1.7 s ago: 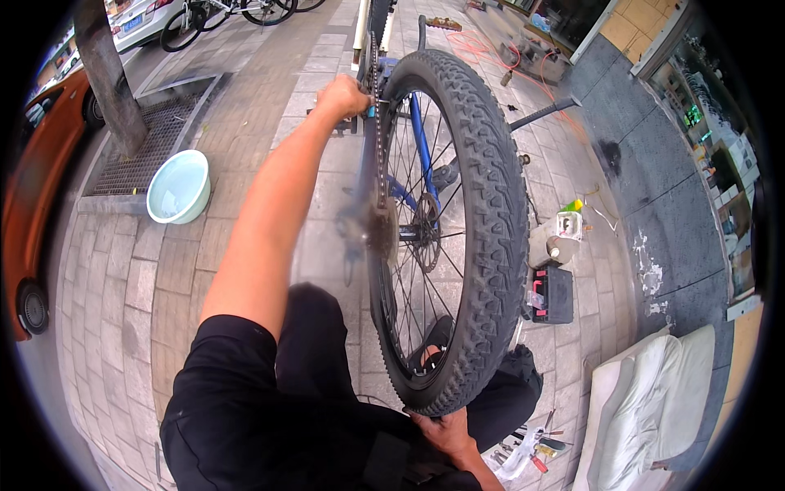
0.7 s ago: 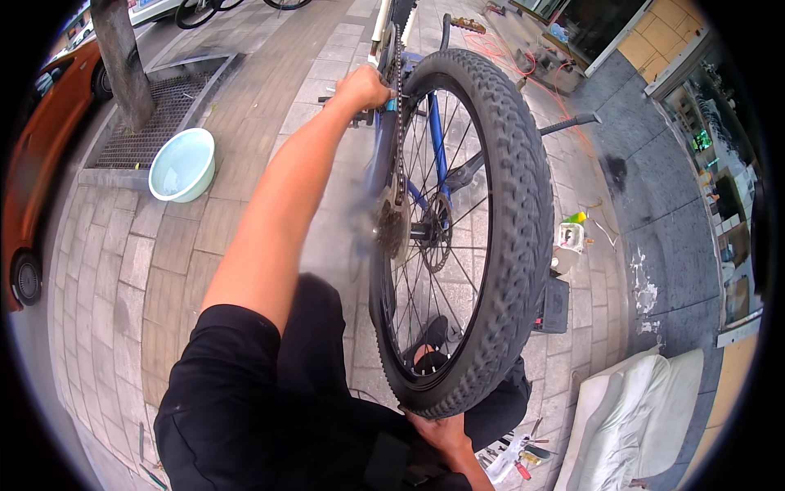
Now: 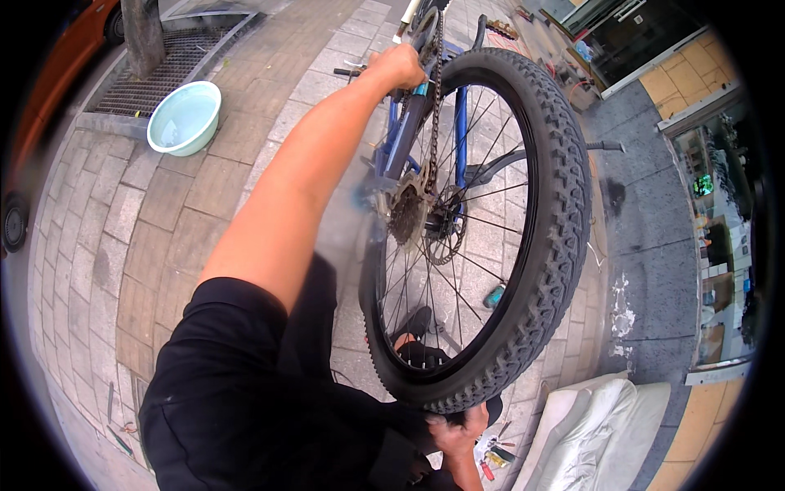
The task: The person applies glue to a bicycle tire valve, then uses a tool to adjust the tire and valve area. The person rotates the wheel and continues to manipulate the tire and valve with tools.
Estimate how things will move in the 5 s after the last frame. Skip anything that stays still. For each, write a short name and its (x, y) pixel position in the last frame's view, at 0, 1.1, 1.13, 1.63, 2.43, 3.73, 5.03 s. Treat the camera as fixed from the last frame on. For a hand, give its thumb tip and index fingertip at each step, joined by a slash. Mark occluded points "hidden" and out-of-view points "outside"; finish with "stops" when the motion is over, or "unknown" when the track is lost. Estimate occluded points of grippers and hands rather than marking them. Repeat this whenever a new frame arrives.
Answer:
bicycle rear wheel with knobby tire: (466, 227) (464, 228) (464, 228) (462, 227) (462, 224) (381, 251) (319, 242)
red ring-shaped spoke wrench: hidden hidden hidden hidden (370, 336) (370, 336) (410, 313)
left hand: (424, 78)/(412, 73) (417, 76)/(408, 74) (416, 76)/(408, 73) (417, 77)/(408, 73) (374, 108)/(371, 116) (394, 284)/(395, 288) (393, 310)/(386, 300)
right hand: (423, 412)/(452, 381) (393, 398)/(398, 386) (393, 397)/(397, 386) (383, 391)/(390, 373) (460, 355)/(459, 340) (420, 326)/(419, 323) (407, 310)/(395, 305)

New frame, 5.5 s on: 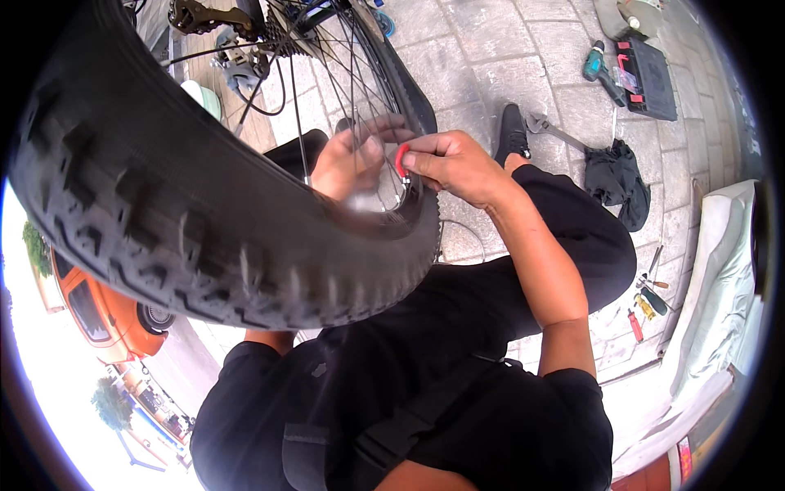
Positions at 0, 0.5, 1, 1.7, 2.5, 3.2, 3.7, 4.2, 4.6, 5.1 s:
bicycle rear wheel with knobby tire: (245, 129) (243, 171) (233, 171) (428, 0) (417, 7) (422, 12) (420, 17) (432, 2) (446, 3) (445, 2)
red ring-shaped spoke wrench: (402, 160) (406, 153) (402, 160) (394, 180) (371, 179) (386, 173) (383, 186) (382, 178) (393, 177) (405, 164)
left hand: (382, 137)/(400, 123) (387, 137)/(398, 119) (388, 132)/(401, 117) (413, 135)/(424, 136) (416, 136)/(428, 134) (414, 143)/(426, 139) (410, 146)/(426, 142) (416, 146)/(429, 143) (418, 147)/(429, 142) (406, 138)/(424, 137)
right hand: (403, 158)/(398, 168) (404, 154)/(394, 156) (403, 156)/(394, 160) (423, 153)/(421, 152) (399, 174)/(404, 160) (411, 175)/(420, 170) (431, 159)/(427, 168) (407, 180)/(413, 176) (417, 181)/(429, 175) (429, 123)/(444, 147)

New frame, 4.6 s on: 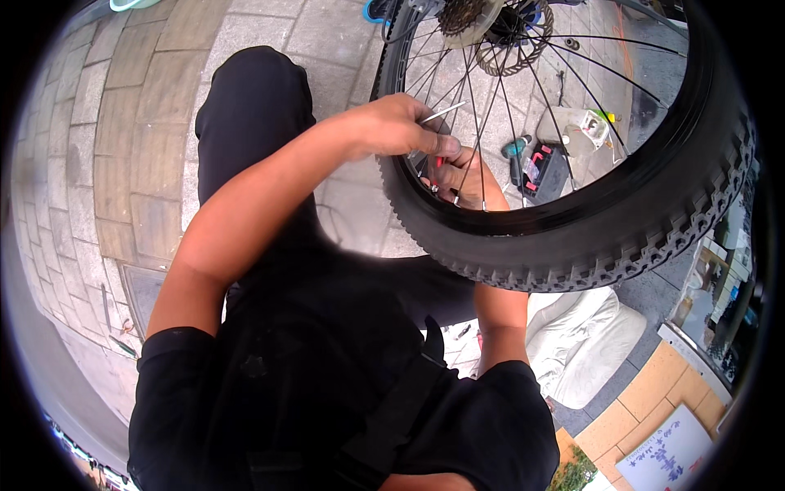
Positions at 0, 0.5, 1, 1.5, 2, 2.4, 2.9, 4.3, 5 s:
bicycle rear wheel with knobby tire: (552, 96) (552, 94) (545, 101) (551, 105) (548, 123) (553, 126) (555, 128) (553, 122) (540, 63)
red ring-shaped spoke wrench: (438, 164) (444, 158) (399, 155) (363, 154) (334, 154) (334, 154) hidden hidden hidden
thin metal screwdriver: (440, 114) (426, 114) (416, 135) (417, 135) (408, 133) (405, 136) (402, 136) (392, 132) (394, 131)
left hand: (451, 150)/(441, 146) (450, 139)/(437, 140) (415, 176)/(418, 151) (417, 178)/(421, 153) (406, 159)/(397, 146) (402, 159)/(394, 151) (399, 155)/(389, 148) (392, 151)/(380, 144) (394, 151)/(383, 145)
right hand: (434, 174)/(426, 170) (459, 136)/(452, 157) (435, 162)/(426, 174) (415, 184)/(407, 179) (441, 185)/(430, 180) (434, 181)/(427, 176) (442, 192)/(431, 187) (427, 177)/(417, 169) (435, 200)/(431, 184)

